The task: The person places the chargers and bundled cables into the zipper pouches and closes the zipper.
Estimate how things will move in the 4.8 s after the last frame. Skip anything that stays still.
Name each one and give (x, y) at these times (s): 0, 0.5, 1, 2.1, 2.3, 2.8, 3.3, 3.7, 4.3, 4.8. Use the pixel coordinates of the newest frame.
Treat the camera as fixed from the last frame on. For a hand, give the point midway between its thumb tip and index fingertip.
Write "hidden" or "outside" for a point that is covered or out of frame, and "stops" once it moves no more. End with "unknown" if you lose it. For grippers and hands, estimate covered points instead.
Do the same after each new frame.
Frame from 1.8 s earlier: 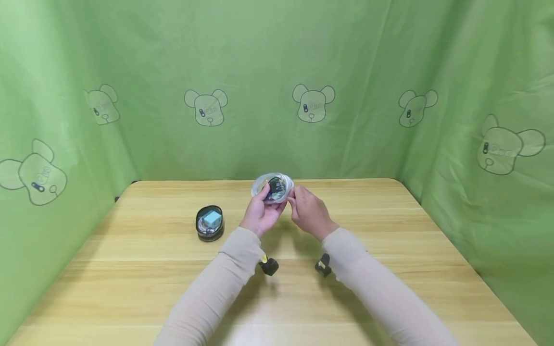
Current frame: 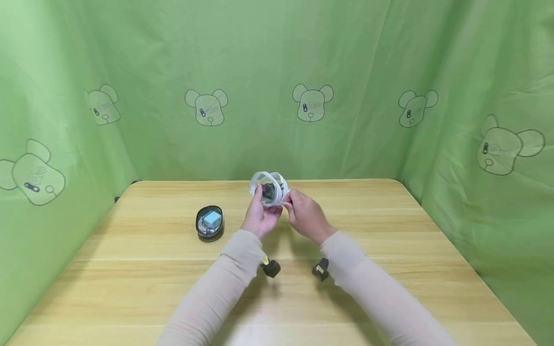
left hand: (280, 185) (281, 182) (281, 181) (284, 183) (285, 182) (284, 182) (285, 183) (288, 185) (291, 188) (287, 182)
right hand: (300, 203) (297, 205) (298, 202) (301, 200) (302, 199) (305, 197) (307, 196) (310, 194) (309, 194) (303, 198)

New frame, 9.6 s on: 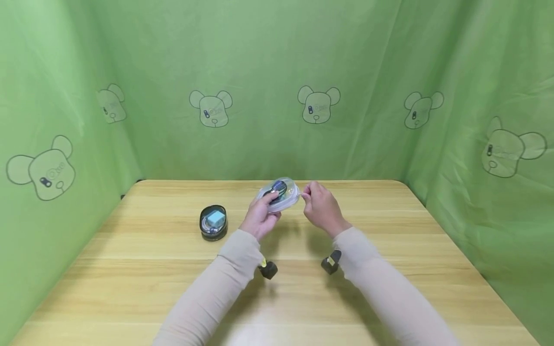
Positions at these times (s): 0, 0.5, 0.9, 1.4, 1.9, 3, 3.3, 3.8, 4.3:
right hand: (318, 195) (310, 203) (303, 208) (307, 205) (312, 200) (301, 207) (305, 203) (310, 200) (311, 202)

